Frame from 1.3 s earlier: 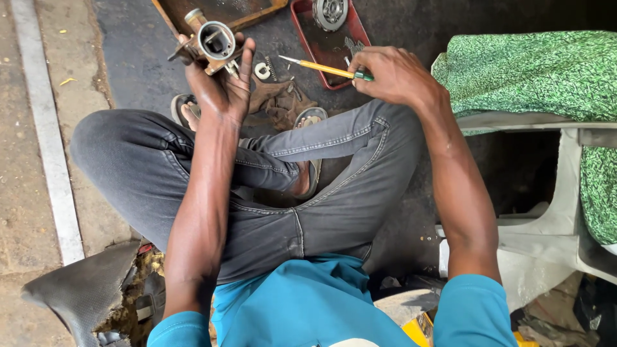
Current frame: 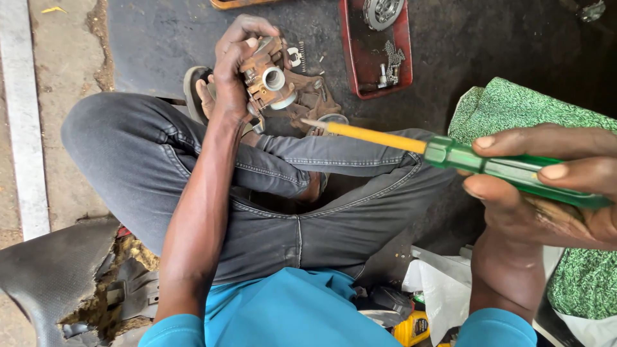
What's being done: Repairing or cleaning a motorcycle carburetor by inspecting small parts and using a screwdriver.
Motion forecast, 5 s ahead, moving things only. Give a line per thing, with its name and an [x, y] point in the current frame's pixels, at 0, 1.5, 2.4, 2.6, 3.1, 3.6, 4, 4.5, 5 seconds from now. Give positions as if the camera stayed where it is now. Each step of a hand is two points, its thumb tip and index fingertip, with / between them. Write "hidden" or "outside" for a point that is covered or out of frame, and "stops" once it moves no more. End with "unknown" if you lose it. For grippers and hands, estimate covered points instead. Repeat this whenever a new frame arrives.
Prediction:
rusty metal carburetor: [267, 76] [271, 75] [269, 75] [272, 75] [274, 75] [284, 83] [277, 81] [279, 77] [266, 73]
green and yellow screwdriver: [453, 155] [352, 122] [349, 122] [346, 122] [337, 115] [331, 123] [310, 120] [313, 109] [321, 106]
left hand: [252, 44]/[271, 33] [259, 44]/[279, 34] [258, 44]/[279, 33] [259, 44]/[281, 35] [262, 44]/[282, 35] [272, 53]/[295, 46] [267, 56]/[287, 44] [268, 49]/[288, 42] [251, 42]/[275, 35]
right hand: [461, 175]/[539, 158] [343, 148]/[366, 154] [340, 149]/[360, 152] [334, 156]/[352, 152] [326, 153]/[350, 136] [339, 147]/[352, 133] [326, 137]/[339, 121] [317, 119]/[349, 99] [350, 120]/[340, 99]

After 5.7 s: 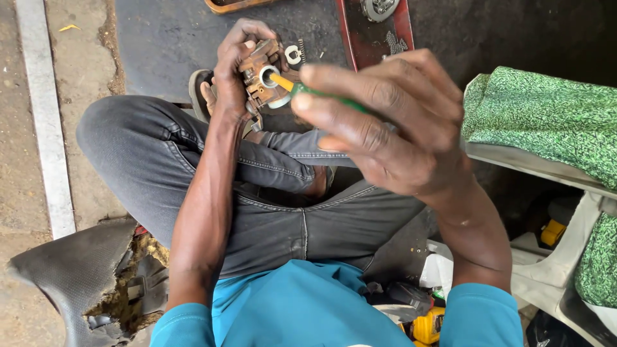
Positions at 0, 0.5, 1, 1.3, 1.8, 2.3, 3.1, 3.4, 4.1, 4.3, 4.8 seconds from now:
rusty metal carburetor: [264, 74] [266, 75] [267, 77] [265, 77] [265, 76] [263, 77] [264, 78] [264, 77] [274, 78] [271, 77] [280, 76]
green and yellow screwdriver: [305, 93] [307, 102] [295, 101] [294, 101] [297, 106] [295, 107] [297, 95] [298, 101] [293, 103] [288, 97] [289, 108]
left hand: [250, 47]/[270, 37] [253, 48]/[272, 39] [254, 50]/[273, 41] [253, 50]/[273, 40] [253, 50]/[272, 40] [251, 51]/[270, 40] [251, 51]/[270, 41] [249, 51]/[269, 41] [262, 49]/[284, 44] [260, 51]/[278, 41] [267, 51]/[285, 42]
right hand: [309, 143]/[301, 110] [308, 151]/[307, 93] [300, 163]/[294, 119] [299, 171]/[296, 120] [296, 155]/[282, 131] [290, 155]/[281, 140] [292, 148]/[298, 108] [293, 157]/[314, 109] [328, 113]/[307, 116] [319, 103]/[306, 106] [314, 131]/[316, 102]

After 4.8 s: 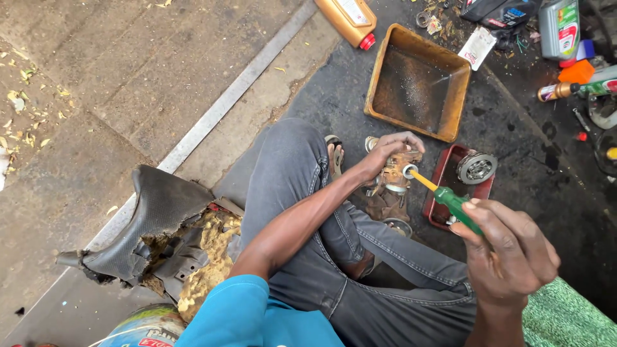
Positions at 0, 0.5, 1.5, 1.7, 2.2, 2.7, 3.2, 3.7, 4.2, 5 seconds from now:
right hand: [450, 220]/[470, 204] [457, 217]/[476, 208] [454, 222]/[467, 208] [467, 217]/[475, 202] [462, 218]/[468, 206] [445, 225]/[471, 213] [459, 218]/[469, 207] [454, 222]/[472, 214] stops

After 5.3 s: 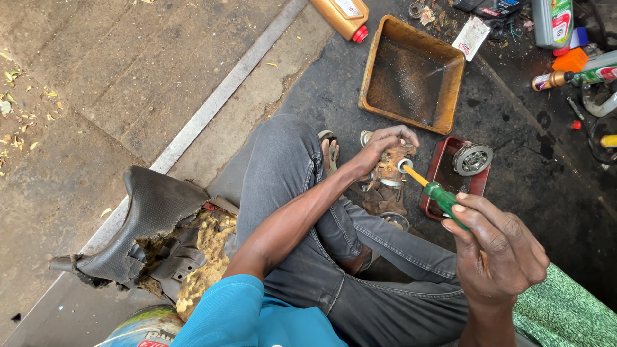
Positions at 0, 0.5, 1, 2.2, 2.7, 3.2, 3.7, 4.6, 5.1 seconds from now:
right hand: [444, 219]/[462, 209] [444, 216]/[463, 209] [444, 216]/[462, 206] [438, 211]/[463, 197] [442, 201]/[459, 192] [442, 201]/[455, 193] [438, 202]/[450, 196] [433, 204]/[446, 198] [429, 206]/[443, 200]

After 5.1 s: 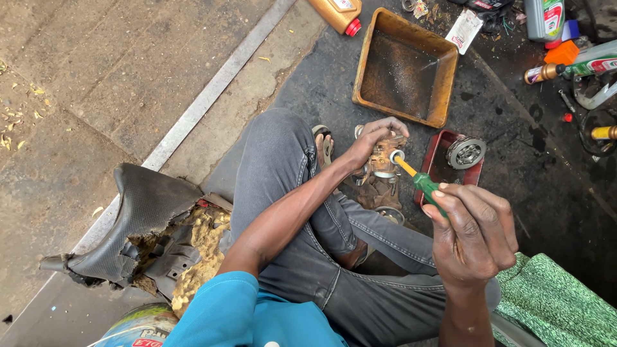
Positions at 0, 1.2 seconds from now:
green and yellow screwdriver: [423, 181] [446, 181]
left hand: [389, 134]/[405, 136] [385, 117]/[393, 123]
right hand: [423, 199]/[437, 193] [429, 216]/[464, 202]

